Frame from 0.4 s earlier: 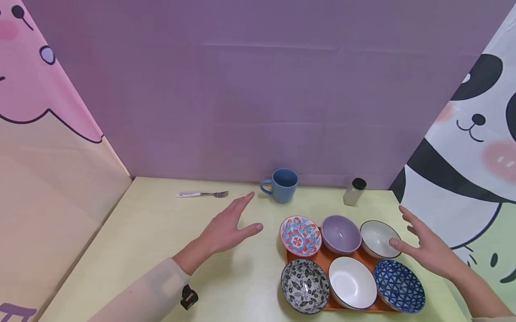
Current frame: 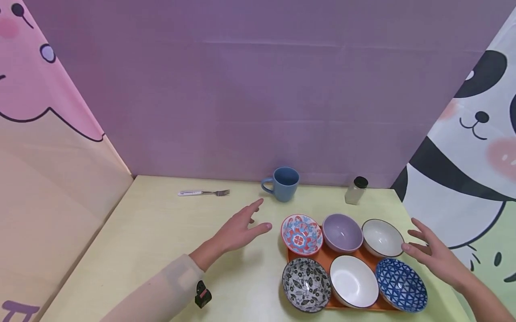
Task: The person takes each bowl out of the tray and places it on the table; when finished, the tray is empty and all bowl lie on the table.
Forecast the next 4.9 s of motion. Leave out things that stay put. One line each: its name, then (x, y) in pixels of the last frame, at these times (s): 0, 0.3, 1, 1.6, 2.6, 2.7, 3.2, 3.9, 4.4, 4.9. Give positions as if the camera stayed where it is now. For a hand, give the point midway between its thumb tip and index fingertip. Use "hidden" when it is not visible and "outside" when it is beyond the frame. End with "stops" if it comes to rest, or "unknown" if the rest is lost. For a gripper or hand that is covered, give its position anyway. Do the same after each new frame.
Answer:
red and blue floral bowl: (302, 235) (302, 235) (302, 235) (302, 234) (301, 234) (300, 233) (275, 225) (226, 221) (215, 221) (239, 227)
purple bowl: (343, 234) (343, 234) (343, 234) (343, 234) (343, 234) (341, 233) (333, 233) (330, 233) (325, 232) (318, 232)
white bowl with dark rim: (383, 239) (383, 239) (383, 239) (383, 239) (382, 238) (382, 238) (372, 238) (370, 236) (365, 236) (357, 236)
left hand: (259, 210) (265, 219) (276, 224) (280, 228) (277, 225) (275, 224) (251, 218) (204, 218) (193, 219) (216, 223)
right hand: (396, 228) (396, 235) (391, 243) (392, 246) (388, 243) (387, 243) (382, 241) (378, 237) (373, 237) (370, 233)

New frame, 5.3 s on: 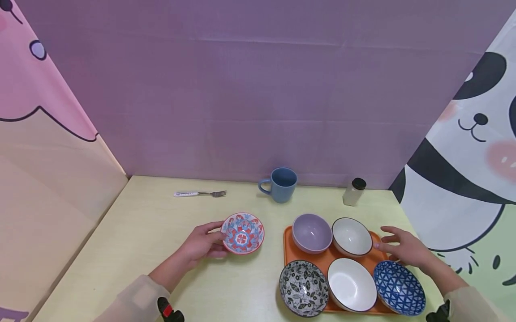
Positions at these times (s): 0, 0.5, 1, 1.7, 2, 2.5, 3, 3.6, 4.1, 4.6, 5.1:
purple bowl: (312, 233) (312, 234) (312, 234) (312, 234) (312, 234) (312, 234) (312, 234) (312, 235) (311, 238) (308, 236) (299, 228)
left hand: (219, 227) (221, 229) (232, 206) (280, 209) (287, 217) (290, 223) (291, 223) (289, 223) (288, 225) (284, 222) (275, 216)

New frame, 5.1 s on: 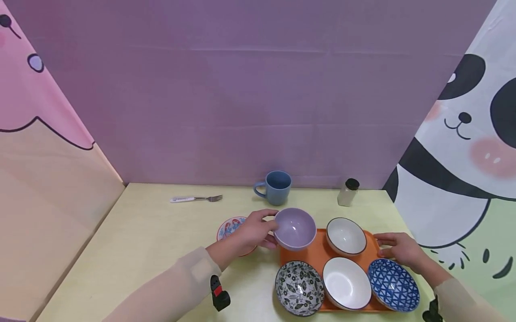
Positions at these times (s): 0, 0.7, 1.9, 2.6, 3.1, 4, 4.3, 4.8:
purple bowl: (294, 229) (257, 229) (203, 222) (190, 234) stops
left hand: (271, 218) (234, 219) (180, 218) (168, 231) (168, 234) (168, 223) (181, 200) (236, 194)

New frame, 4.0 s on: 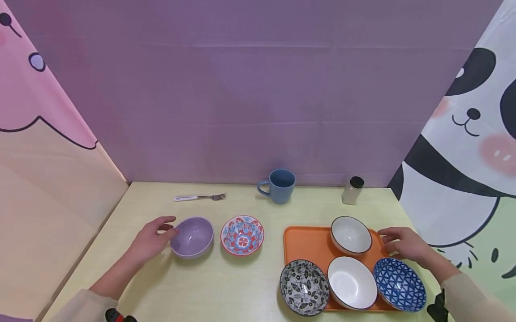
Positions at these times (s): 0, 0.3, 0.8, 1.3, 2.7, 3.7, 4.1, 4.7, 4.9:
left hand: (172, 222) (185, 200) (239, 193) (284, 194) (323, 223) stops

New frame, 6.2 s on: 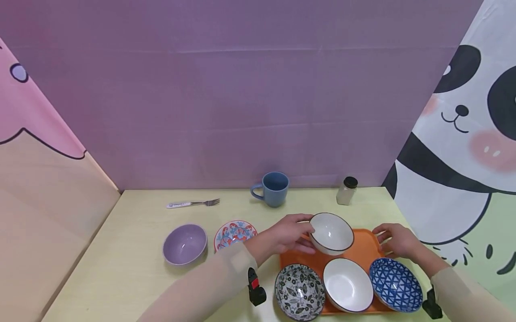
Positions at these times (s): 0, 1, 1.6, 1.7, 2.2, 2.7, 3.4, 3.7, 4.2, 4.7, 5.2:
white bowl with dark rim: (331, 233) (289, 217) (253, 215) (242, 214) (203, 217) (165, 225) (132, 237) (132, 242) (132, 250) (131, 254) (131, 254)
left hand: (306, 221) (264, 207) (228, 208) (218, 208) (180, 212) (142, 223) (109, 240) (109, 245) (110, 252) stops

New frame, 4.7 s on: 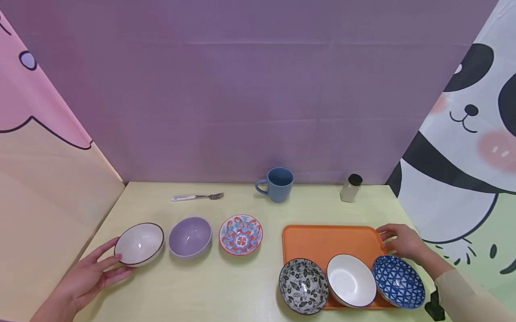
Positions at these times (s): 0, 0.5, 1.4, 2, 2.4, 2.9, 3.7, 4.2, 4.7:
left hand: (118, 246) (117, 246) (111, 244) (139, 217) (181, 224) (224, 250) (260, 266) (272, 269) (278, 274)

